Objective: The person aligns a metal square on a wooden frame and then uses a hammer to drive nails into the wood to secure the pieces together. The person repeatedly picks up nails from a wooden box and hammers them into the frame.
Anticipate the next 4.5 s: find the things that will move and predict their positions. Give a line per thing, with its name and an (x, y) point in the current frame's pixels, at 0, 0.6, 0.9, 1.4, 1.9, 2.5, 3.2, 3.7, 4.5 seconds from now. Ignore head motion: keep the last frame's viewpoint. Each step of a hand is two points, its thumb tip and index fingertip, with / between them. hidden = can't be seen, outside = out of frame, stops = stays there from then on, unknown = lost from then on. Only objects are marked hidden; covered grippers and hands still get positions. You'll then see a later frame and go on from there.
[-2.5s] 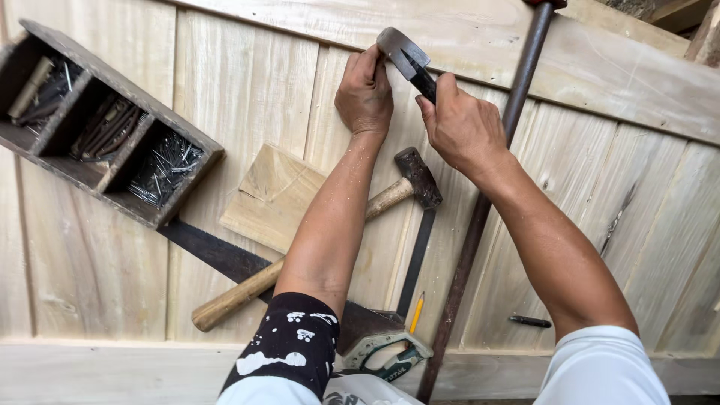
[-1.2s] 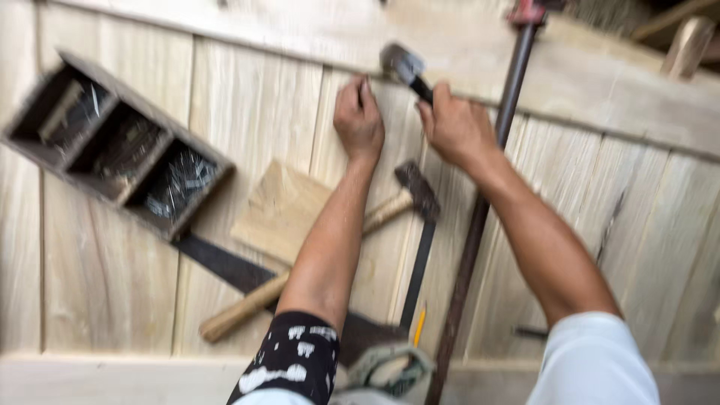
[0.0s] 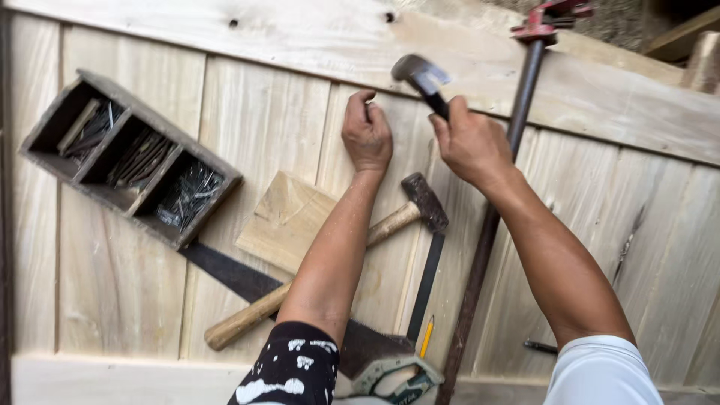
claw hammer with black grip: (431, 92) (497, 235) (414, 369) outside outside (428, 388) (426, 355) outside outside
hand saw with green handle: (349, 337) (349, 337) (349, 337) (349, 337) (349, 337) (349, 337) (316, 343) (331, 371) (331, 371)
small bunch of nails: hidden (359, 228) (357, 399) outside hidden hidden hidden hidden hidden
left hand: (365, 100)/(366, 87) (353, 214)/(363, 197) (349, 389)/(351, 367) outside outside outside (317, 404)/(319, 395) (335, 400)/(334, 395) (336, 398)/(334, 395)
right hand: (431, 114)/(451, 110) (468, 252)/(478, 257) (389, 400)/(403, 388) outside outside outside/(415, 398) (409, 372)/(414, 357) outside outside

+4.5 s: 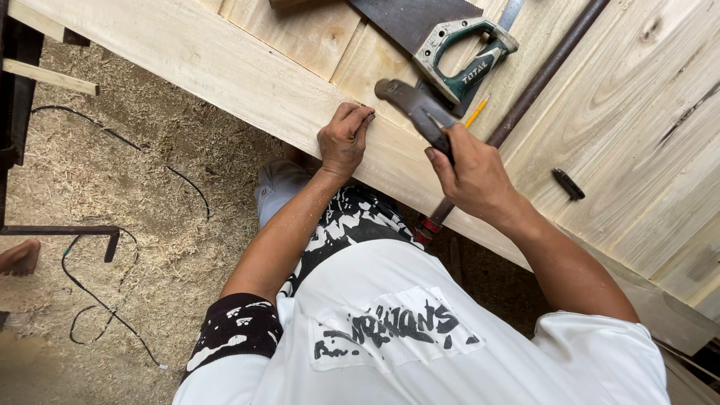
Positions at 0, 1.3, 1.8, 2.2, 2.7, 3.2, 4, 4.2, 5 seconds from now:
claw hammer with black grip: (430, 126) (411, 131) (428, 127) (412, 127) (416, 121) (418, 114) (413, 124) (435, 133) (418, 191)
left hand: (372, 115)/(370, 112) (373, 117)/(372, 113) (373, 121)/(372, 118) (374, 113)/(373, 110) (360, 136)/(359, 136) (359, 137)/(357, 138) (356, 131)/(356, 133) (356, 138)/(355, 138) (325, 148)/(333, 138)
right hand: (429, 153)/(440, 145) (418, 151)/(435, 147) (427, 155)/(442, 145) (417, 145)/(433, 138) (421, 141)/(439, 130) (420, 147)/(429, 141) (412, 146)/(427, 136) (415, 157)/(427, 151) (416, 209)/(431, 206)

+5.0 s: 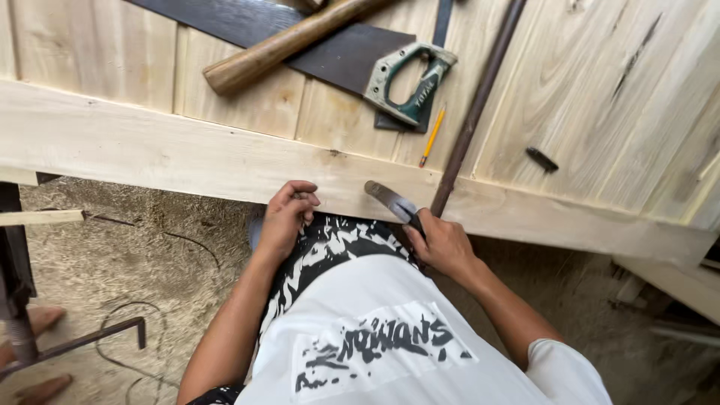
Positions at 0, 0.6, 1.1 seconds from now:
claw hammer with black grip: (405, 210) (409, 229) (324, 209)
small bunch of nails: hidden (286, 198) (265, 202)
left hand: (309, 198)/(314, 186) (289, 198)/(305, 192) (260, 190)/(270, 175)
right hand: (408, 228)/(421, 221) (390, 244)/(392, 242) (298, 223)/(305, 219)

